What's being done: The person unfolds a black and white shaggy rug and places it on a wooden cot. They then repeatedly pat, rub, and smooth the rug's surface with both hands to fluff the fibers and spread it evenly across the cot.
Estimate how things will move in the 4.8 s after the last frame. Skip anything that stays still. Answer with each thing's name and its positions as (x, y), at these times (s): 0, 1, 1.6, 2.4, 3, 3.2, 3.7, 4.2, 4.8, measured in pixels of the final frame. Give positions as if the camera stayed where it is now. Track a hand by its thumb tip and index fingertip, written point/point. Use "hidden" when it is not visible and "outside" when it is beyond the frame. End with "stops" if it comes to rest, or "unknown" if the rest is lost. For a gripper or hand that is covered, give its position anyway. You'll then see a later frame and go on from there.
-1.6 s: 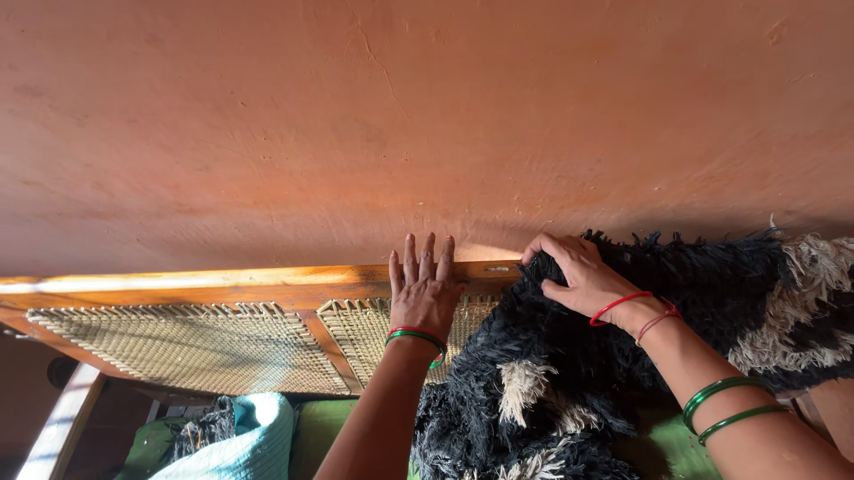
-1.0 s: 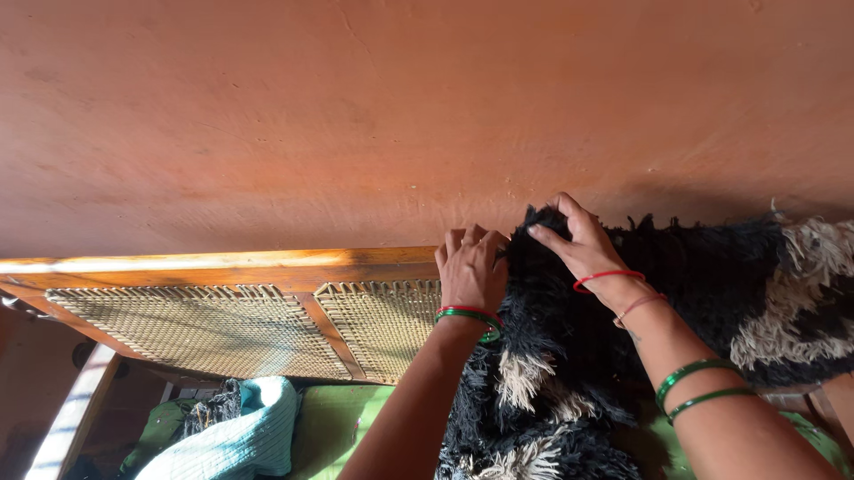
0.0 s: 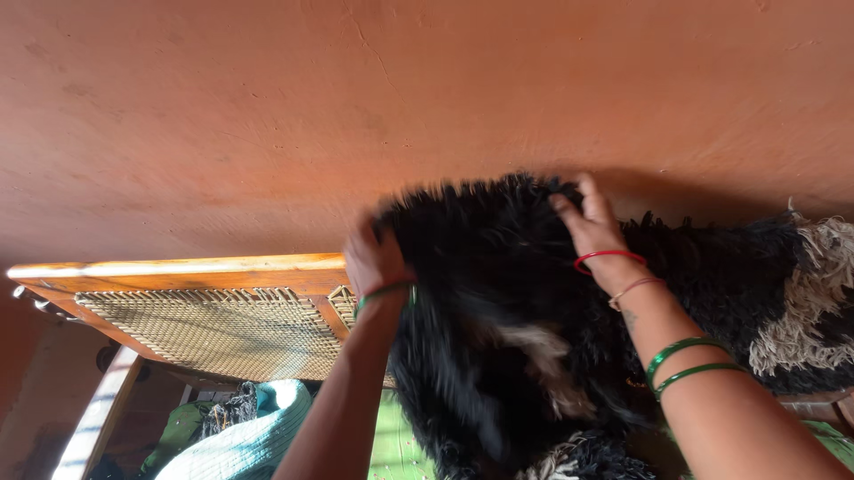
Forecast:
black and white shaggy rug: (580, 313) (583, 324) (562, 328) (568, 320) (560, 331) (553, 331) (553, 329) (549, 335) (539, 334)
left hand: (394, 226)/(388, 227) (462, 256)/(443, 236) (446, 242)/(445, 228) (387, 214)/(391, 202) (477, 287)/(455, 243) (474, 284)/(449, 246) (432, 299)/(418, 240) (407, 292)/(394, 235) (387, 277)/(334, 266)
right hand: (556, 193)/(566, 180) (567, 228)/(568, 216) (533, 239)/(538, 231) (540, 242)/(551, 231) (538, 229)/(543, 225) (510, 257)/(517, 242) (503, 227)/(529, 254) (441, 264)/(461, 240) (446, 241)/(463, 245)

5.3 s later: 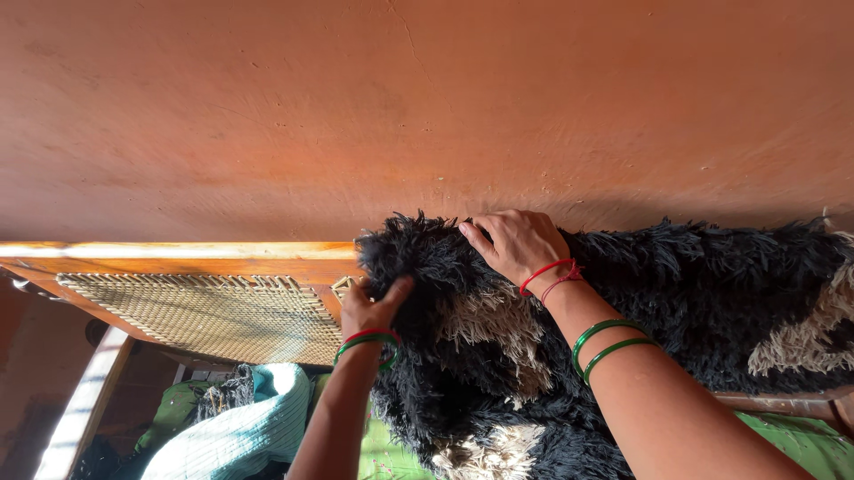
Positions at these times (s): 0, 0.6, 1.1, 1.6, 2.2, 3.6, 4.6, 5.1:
black and white shaggy rug: (554, 320) (554, 314) (540, 316) (537, 319) (533, 306) (530, 315) (505, 347) (465, 360)
left hand: (410, 285)/(379, 284) (311, 206)/(302, 184) (449, 285)/(424, 221) (433, 286)/(419, 233) (434, 254)/(426, 218) (424, 203)/(418, 220) (247, 340)/(189, 276) (158, 406)/(73, 351)
right hand: (462, 225)/(479, 232) (474, 228)/(487, 233) (453, 230)/(469, 232) (469, 244)/(482, 235) (461, 236)/(476, 218) (481, 210)/(489, 215) (440, 254)/(450, 242) (296, 322)/(297, 281)

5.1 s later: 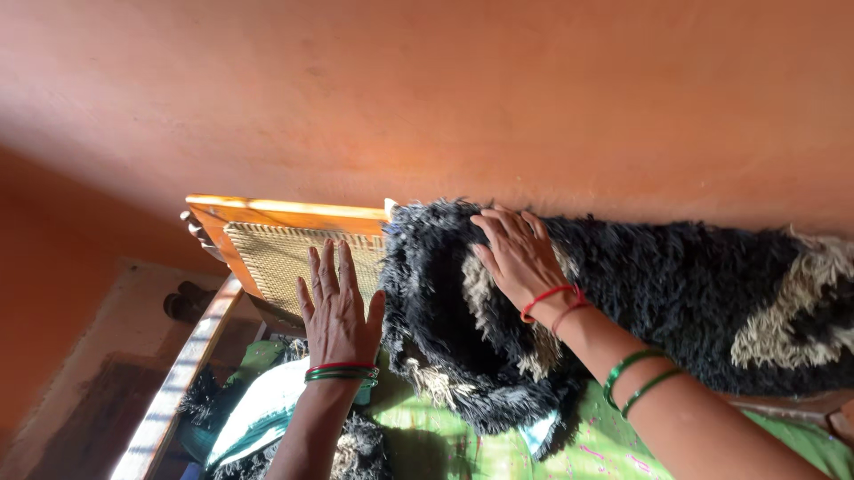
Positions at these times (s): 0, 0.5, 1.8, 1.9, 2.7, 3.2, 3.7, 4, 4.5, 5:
black and white shaggy rug: (600, 300) (600, 300) (571, 282) (573, 280) (565, 294) (547, 292) (509, 280) stops
left hand: (382, 289)/(340, 238) (313, 269)/(257, 227) (394, 268)/(373, 226) (400, 266)/(383, 232) (451, 282)/(436, 261) (377, 261)/(360, 247) (422, 212)/(400, 180) (421, 216)/(417, 207) (419, 188)/(418, 187) (455, 227)/(435, 192)
right hand: (479, 244)/(480, 216) (441, 235)/(458, 188) (468, 241)/(460, 201) (475, 240)/(468, 202) (480, 242)/(473, 201) (477, 242)/(478, 202) (464, 219)/(477, 205) (480, 201)/(485, 201) (483, 193)/(489, 200) (477, 200)/(484, 206)

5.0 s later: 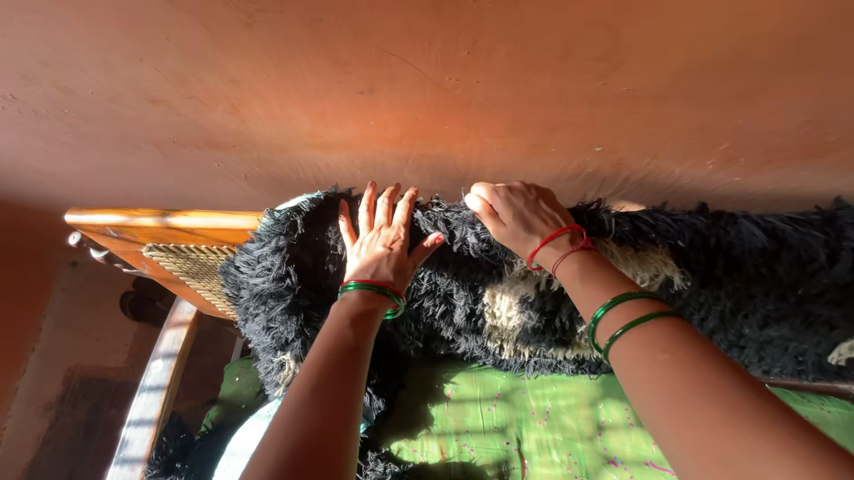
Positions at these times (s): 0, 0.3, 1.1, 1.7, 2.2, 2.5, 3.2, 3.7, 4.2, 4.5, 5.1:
black and white shaggy rug: (527, 293) (534, 296) (549, 301) (550, 315) (537, 317) (518, 311) (501, 299) (521, 295) (526, 292) (529, 290) (484, 316)
left hand: (443, 241)/(409, 192) (441, 242)/(413, 194) (420, 215)/(410, 208) (458, 242)/(437, 206) (458, 230)/(440, 208) (452, 256)/(439, 214) (405, 259)/(436, 207) (417, 255)/(440, 204) (419, 256)/(439, 202) (422, 253)/(445, 195) (372, 292)/(324, 200)
right hand: (472, 201)/(481, 205) (518, 236)/(521, 214) (567, 246)/(573, 216) (564, 233)/(571, 225) (521, 259)/(536, 210) (522, 279)/(532, 219) (525, 274)/(525, 217) (534, 267)/(531, 212) (544, 245)/(531, 205) (500, 271)/(498, 212) (476, 275)/(490, 201)

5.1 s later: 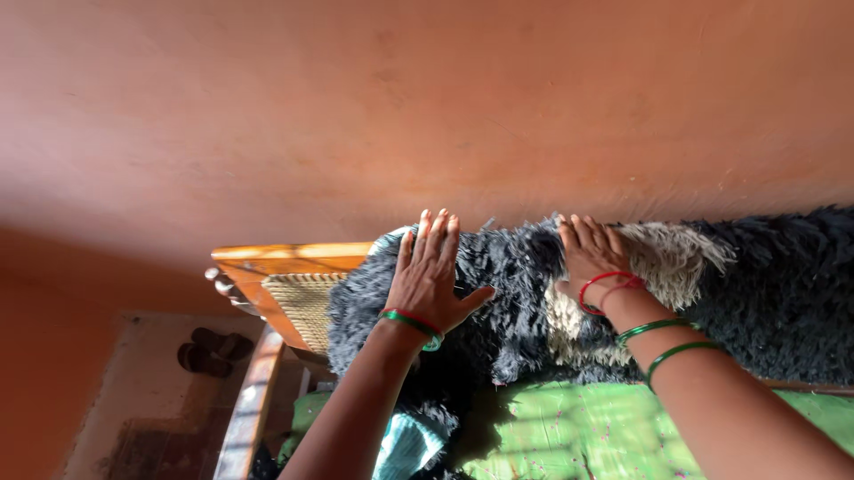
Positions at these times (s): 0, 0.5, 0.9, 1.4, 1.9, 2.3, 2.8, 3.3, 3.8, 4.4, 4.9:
black and white shaggy rug: (587, 307) (514, 382) (514, 382) (514, 382) (514, 382) (514, 382) (451, 324) (440, 327) (434, 320) (426, 320) (414, 322)
left hand: (490, 290)/(450, 216) (391, 281)/(326, 213) (312, 281)/(243, 216) (302, 289)/(225, 216) (282, 338)/(204, 274) (311, 322)/(264, 258) (327, 300)/(307, 262) (370, 302)/(353, 281) (290, 308)/(291, 303) (366, 272)/(349, 244) (313, 286)/(296, 242)
right hand: (557, 283)/(566, 220) (481, 246)/(510, 187) (425, 239)/(447, 159) (374, 256)/(380, 153) (367, 302)/(364, 209) (370, 307)/(367, 244) (396, 278)/(391, 243) (404, 275)/(394, 242) (406, 277)/(400, 246) (386, 270)/(385, 249) (388, 278)/(383, 247)

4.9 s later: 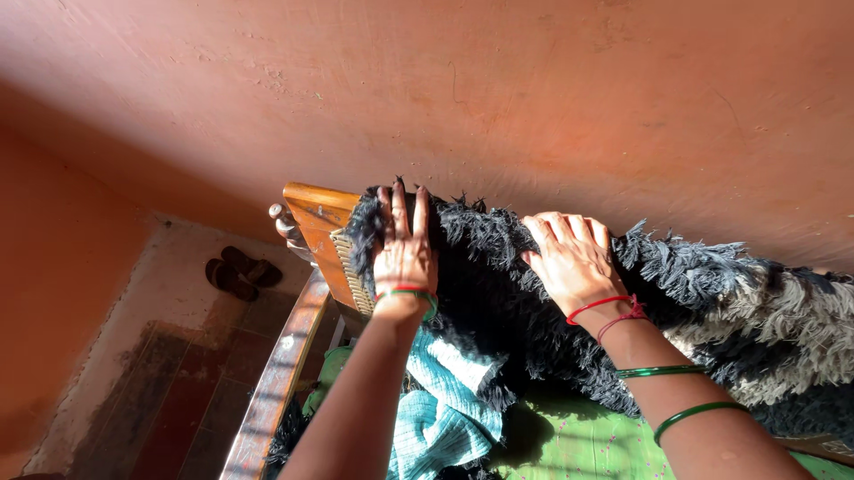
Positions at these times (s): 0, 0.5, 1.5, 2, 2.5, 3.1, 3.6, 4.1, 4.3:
black and white shaggy rug: (580, 327) (560, 326) (511, 310) (513, 308) (508, 308) (495, 292) (491, 298) (485, 288) (490, 283)
left hand: (425, 243)/(417, 185) (423, 246)/(425, 189) (329, 198)/(306, 157) (414, 210)/(397, 193) (406, 194)/(399, 193) (374, 210)/(332, 191) (338, 211)/(309, 198) (370, 198)/(347, 179) (363, 195)/(346, 184)
right hand: (523, 256)/(527, 217) (491, 262)/(498, 215) (492, 261)/(495, 218) (493, 250)/(496, 213) (487, 232)/(489, 207) (472, 223)/(480, 218) (472, 223)/(477, 215) (472, 208)/(479, 198) (460, 216)/(469, 213)

